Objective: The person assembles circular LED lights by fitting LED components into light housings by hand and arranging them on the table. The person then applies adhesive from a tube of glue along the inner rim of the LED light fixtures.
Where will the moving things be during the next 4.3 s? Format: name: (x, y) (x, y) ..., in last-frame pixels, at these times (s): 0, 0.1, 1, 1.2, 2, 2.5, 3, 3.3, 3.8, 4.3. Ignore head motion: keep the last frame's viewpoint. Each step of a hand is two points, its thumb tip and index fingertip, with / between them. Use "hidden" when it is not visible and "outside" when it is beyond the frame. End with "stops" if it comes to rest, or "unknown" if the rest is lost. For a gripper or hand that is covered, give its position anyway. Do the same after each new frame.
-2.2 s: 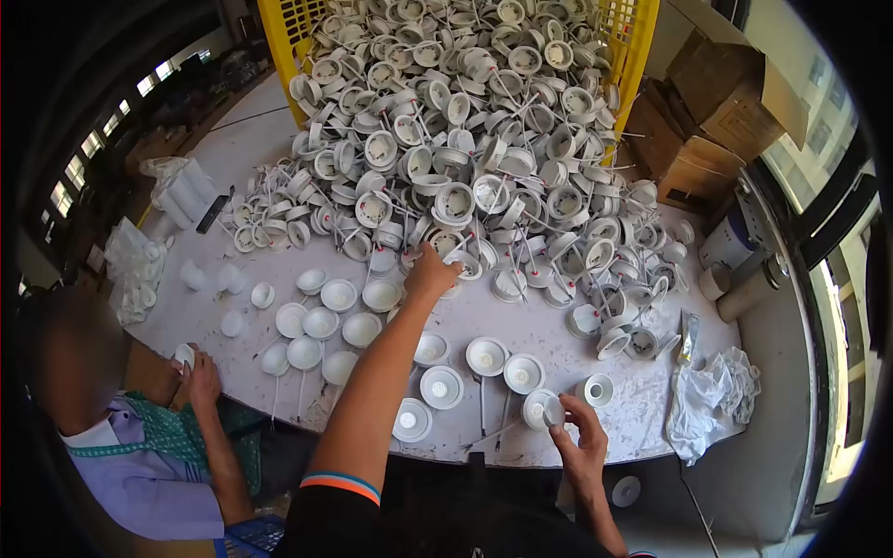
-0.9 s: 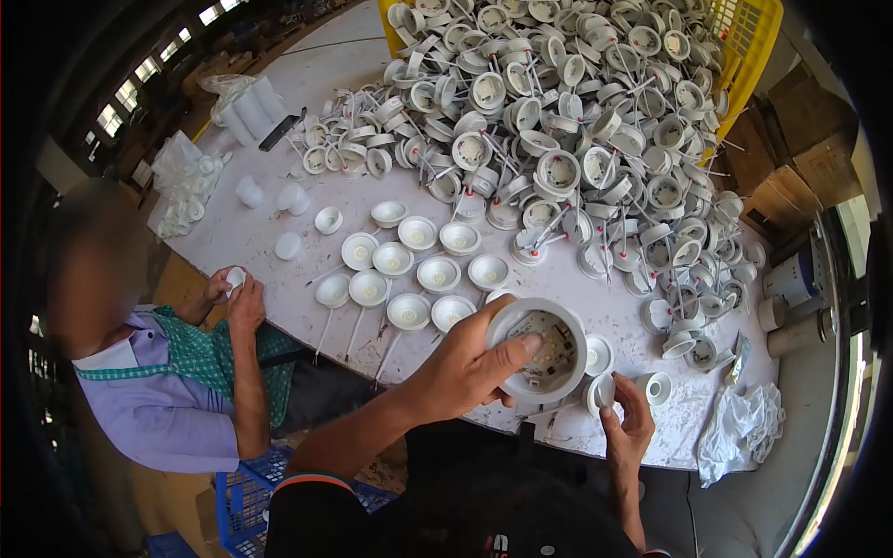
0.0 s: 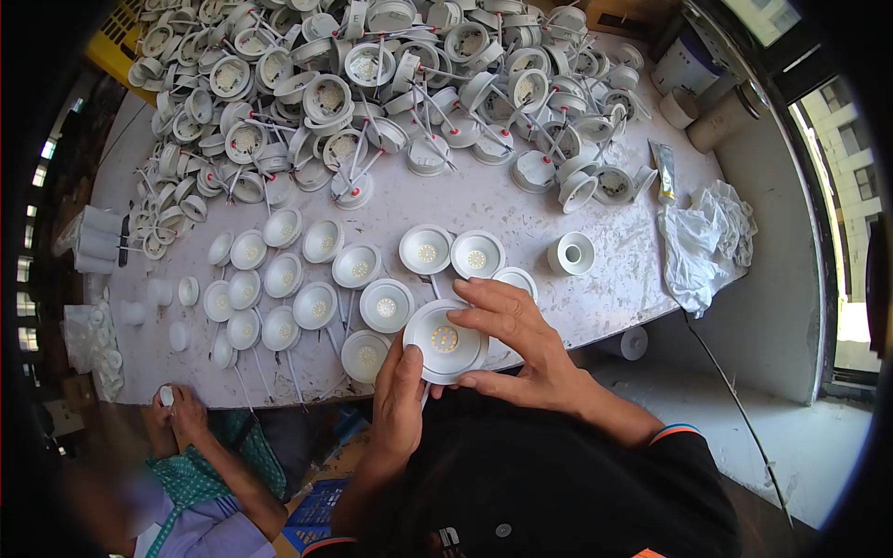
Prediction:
left hand: (402, 347)/(432, 321) (405, 349)/(438, 326) (443, 362)/(431, 308) (440, 357)/(423, 306) (448, 356)/(431, 306) (449, 353)/(432, 302) (445, 351)/(437, 305) (440, 343)/(437, 304) (416, 330)/(425, 297) (413, 333)/(422, 297)
right hand: (462, 382)/(453, 321) (475, 368)/(471, 311) (470, 339)/(460, 305) (471, 338)/(459, 306) (469, 335)/(460, 303) (467, 332)/(463, 302) (472, 331)/(471, 307) (466, 329)/(466, 302) (466, 321)/(455, 298) (465, 333)/(458, 304)

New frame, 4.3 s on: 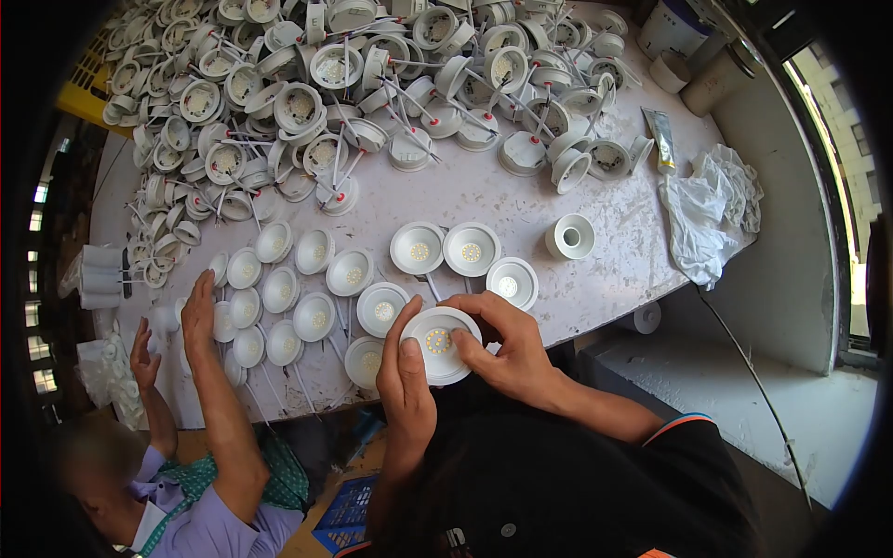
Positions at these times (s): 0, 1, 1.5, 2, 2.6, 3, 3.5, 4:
white round LED housing with wire: (441, 346) (397, 185) (427, 186) stops
white reflector cone: (441, 345) (397, 185) (427, 186) stops
white round LED housing with wire: (336, 194) (336, 194) (336, 194) (336, 194) (343, 192) (329, 189) (527, 402) (487, 448)
white reflector cone: (572, 236) (572, 236) (572, 236) (574, 236) (595, 235) (592, 238) (491, 281) (451, 397)
left hand: (403, 343)/(412, 303) (381, 185)/(377, 197) (406, 178)/(399, 179) (327, 193)/(329, 191) (331, 194)/(326, 193) (279, 171)/(293, 174) (468, 369)/(475, 357) (457, 423)/(384, 374)
right hand: (459, 336)/(449, 307) (532, 285)/(531, 256) (575, 269)/(583, 224) (573, 261)/(580, 218) (594, 255)/(611, 217) (591, 262)/(604, 224) (522, 275)/(477, 244) (469, 395)/(428, 370)

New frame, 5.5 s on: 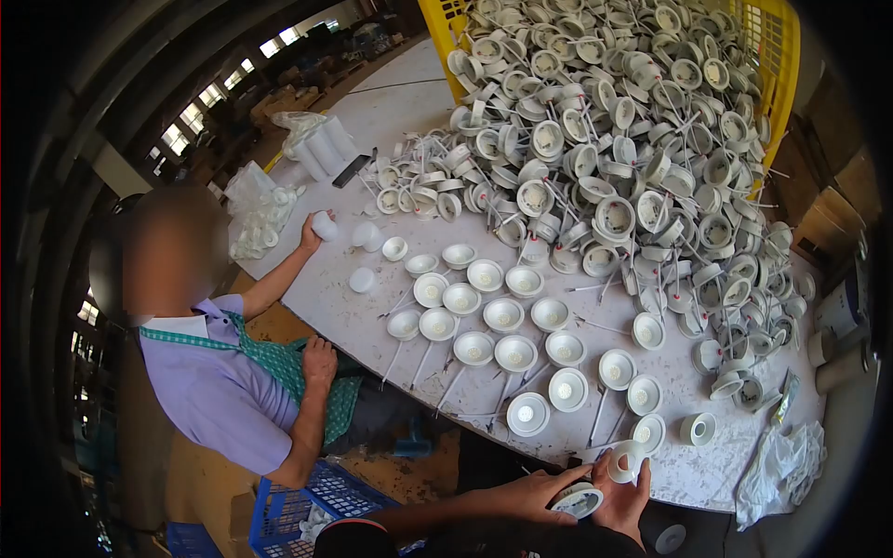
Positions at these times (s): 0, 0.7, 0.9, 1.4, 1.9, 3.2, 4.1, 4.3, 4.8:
white round LED housing with wire: (576, 501) (594, 436) (605, 432) (615, 441) (611, 443) (610, 443) (602, 433) stops
white reflector cone: (628, 462) (638, 443) (632, 437) (618, 440) (614, 442) (613, 442) (604, 432) stops
left hand: (573, 522)/(589, 465) (595, 450)/(594, 428) (598, 434)/(604, 421) (599, 440)/(606, 429) (595, 439)/(605, 430) (602, 447)/(613, 415) (599, 439)/(606, 402) (598, 437)/(608, 404) (590, 408)/(604, 397)
right hand: (650, 458)/(623, 445) (628, 468)/(655, 427) (615, 466)/(646, 425) (602, 471)/(627, 428) (629, 449)/(637, 422) (625, 441)/(629, 421) (627, 437)/(623, 420) (625, 438)/(623, 423) (615, 436)/(620, 416)

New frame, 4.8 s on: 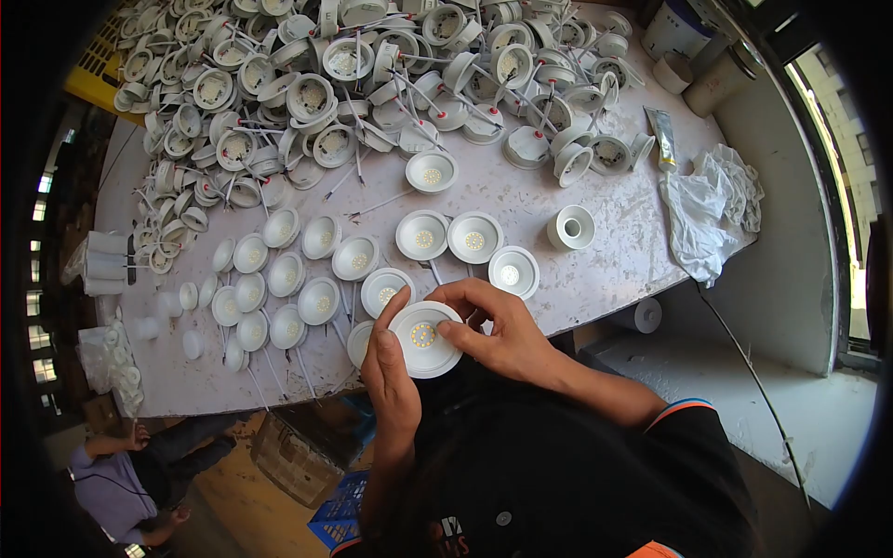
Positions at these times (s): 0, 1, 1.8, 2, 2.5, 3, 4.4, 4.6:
white round LED housing with wire: (426, 339) (416, 332) (423, 335) (426, 332) (427, 332) (422, 326) (372, 348) (358, 348)
white reflector cone: (426, 338) (416, 332) (423, 335) (426, 332) (427, 332) (422, 326) (372, 348) (358, 348)
left hand: (376, 332)/(402, 294) (376, 335)/(390, 296) (402, 335)/(404, 304) (408, 331)/(405, 295) (409, 333)/(406, 298) (404, 323)/(403, 290) (337, 357)/(345, 314) (352, 369)/(327, 316)
right hand: (443, 330)/(435, 300) (714, 214)/(675, 140) outside outside outside outside (844, 210)/(841, 194) unknown

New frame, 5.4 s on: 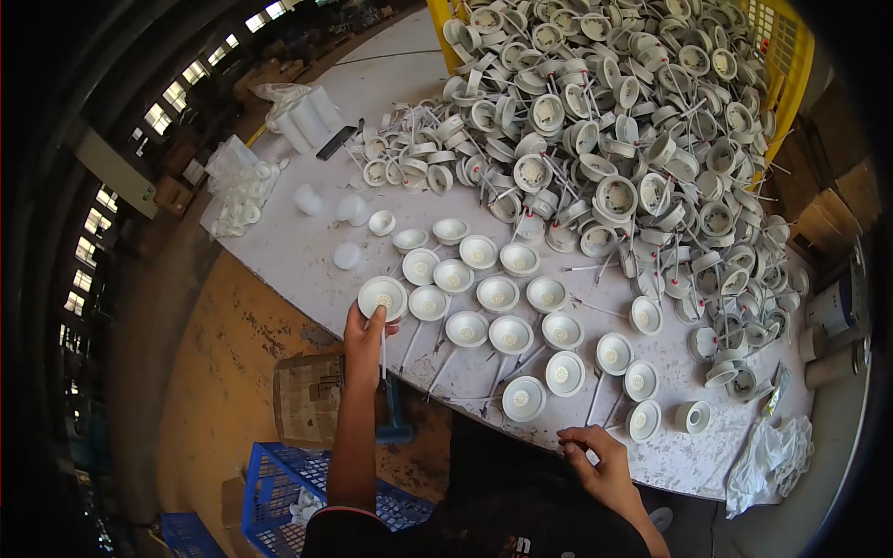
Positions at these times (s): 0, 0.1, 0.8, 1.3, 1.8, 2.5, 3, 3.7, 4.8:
white round LED housing with wire: (382, 299) (361, 287) (539, 404) (353, 283) (367, 266) (386, 268) stops
white reflector cone: (382, 299) (361, 287) (539, 404) (353, 283) (367, 266) (386, 268) stops
left hand: (383, 307)/(376, 294) (362, 297)/(343, 279) (521, 447)/(502, 349) (343, 285)/(346, 283) (358, 266)/(355, 265) (382, 278)/(370, 265) (328, 291)/(324, 279) (672, 552)/outside (628, 402)/(633, 376)
right hand: (569, 447)/(565, 434) (568, 447)/(565, 432) (578, 432)/(572, 420) (571, 550)/(584, 527) outside outside outside (710, 431)/(722, 420) (728, 399)/(749, 379)

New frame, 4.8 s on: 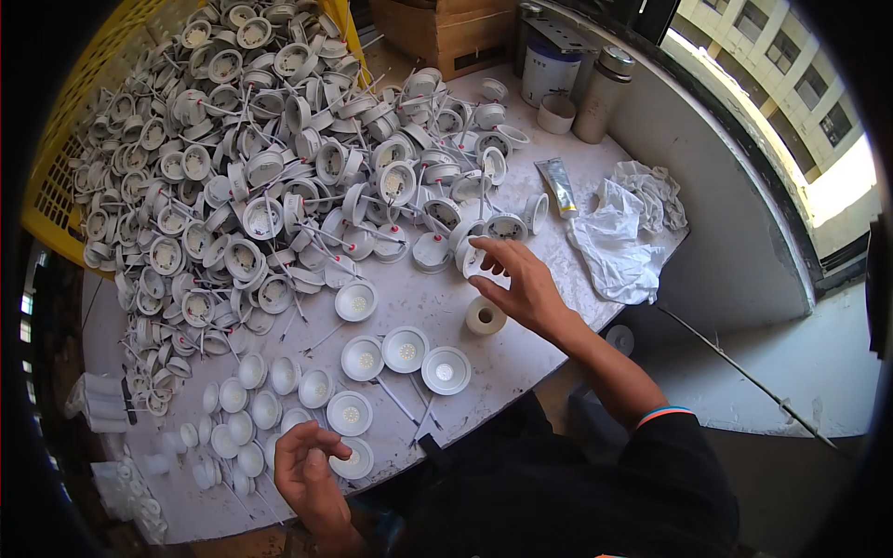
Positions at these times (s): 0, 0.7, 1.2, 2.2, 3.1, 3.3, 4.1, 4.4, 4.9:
white round LED housing with wire: (431, 251) (411, 233) (347, 406) (396, 440) (386, 444) (374, 447) (369, 447) (383, 434) (398, 435)
white round LED housing with wire: (473, 258) (444, 302) stops
white reflector cone: (486, 315) (486, 315) (486, 315) (486, 315) (486, 315) (486, 316) (473, 509) (455, 385) (386, 437)
left hand: (315, 455)/(310, 424) (348, 445)/(356, 427) (301, 436)/(367, 400) (369, 467)/(384, 453) (333, 453)/(368, 411) (319, 455)/(354, 417) (315, 456)/(347, 418) (329, 448)/(366, 421) (339, 458)/(368, 425)
right hand: (475, 286)/(476, 246) (420, 215)/(421, 218) (420, 466)/(390, 464) (399, 437)/(386, 424) (479, 339)/(477, 311) (488, 339)/(482, 299) (497, 525)/(518, 516) (455, 420)/(447, 359) (401, 467)/(356, 423)

